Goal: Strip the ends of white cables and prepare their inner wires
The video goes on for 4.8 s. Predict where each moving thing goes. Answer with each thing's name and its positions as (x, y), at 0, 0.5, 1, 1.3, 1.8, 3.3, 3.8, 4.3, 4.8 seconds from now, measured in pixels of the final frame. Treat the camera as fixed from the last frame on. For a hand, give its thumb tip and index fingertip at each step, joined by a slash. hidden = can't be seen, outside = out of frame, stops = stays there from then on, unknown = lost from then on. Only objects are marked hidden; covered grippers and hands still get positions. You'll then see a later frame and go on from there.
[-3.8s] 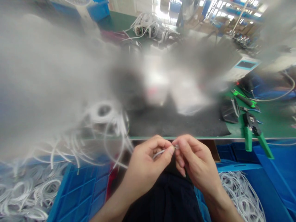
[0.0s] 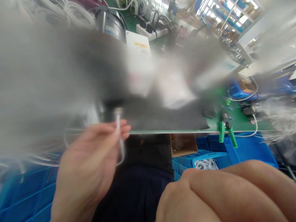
white cable with clear plug: (121, 145) (117, 145) (108, 144) (102, 155) (100, 175) (116, 151) (115, 150) (116, 138) (114, 134)
left hand: (122, 130)/(114, 129) (116, 129)/(108, 131) (101, 122)/(89, 122) (98, 119)/(83, 111) (87, 107)/(98, 102) (114, 141)/(112, 136) (113, 140)/(112, 135) (114, 142)/(112, 134) (116, 142)/(112, 134)

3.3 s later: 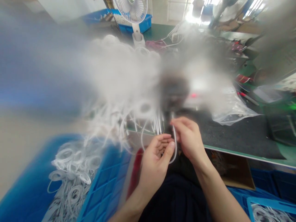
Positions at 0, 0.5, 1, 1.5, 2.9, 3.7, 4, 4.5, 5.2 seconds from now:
white cable with clear plug: (176, 151) (174, 150) (174, 141) (172, 138) (182, 176) (179, 173) (181, 184) stops
left hand: (175, 143)/(172, 138) (174, 142)/(171, 137) (174, 144)/(170, 137) (174, 144)/(170, 137) (170, 145)/(169, 137) (183, 148)/(182, 148) (186, 154)/(184, 149) stops
right hand: (172, 120)/(173, 127) (170, 118)/(171, 124) (170, 114)/(171, 121) (171, 113)/(171, 120) (183, 148)/(183, 157) (185, 161)/(187, 171) (185, 162)/(188, 174) (186, 166)/(188, 176) (187, 165)/(188, 176)

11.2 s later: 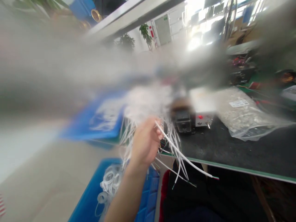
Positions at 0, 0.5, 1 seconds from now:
white cable with stripped end: (181, 155) (202, 138) (205, 181)
left hand: (158, 116)/(157, 122) (170, 120)/(171, 119) (183, 161)/(180, 174)

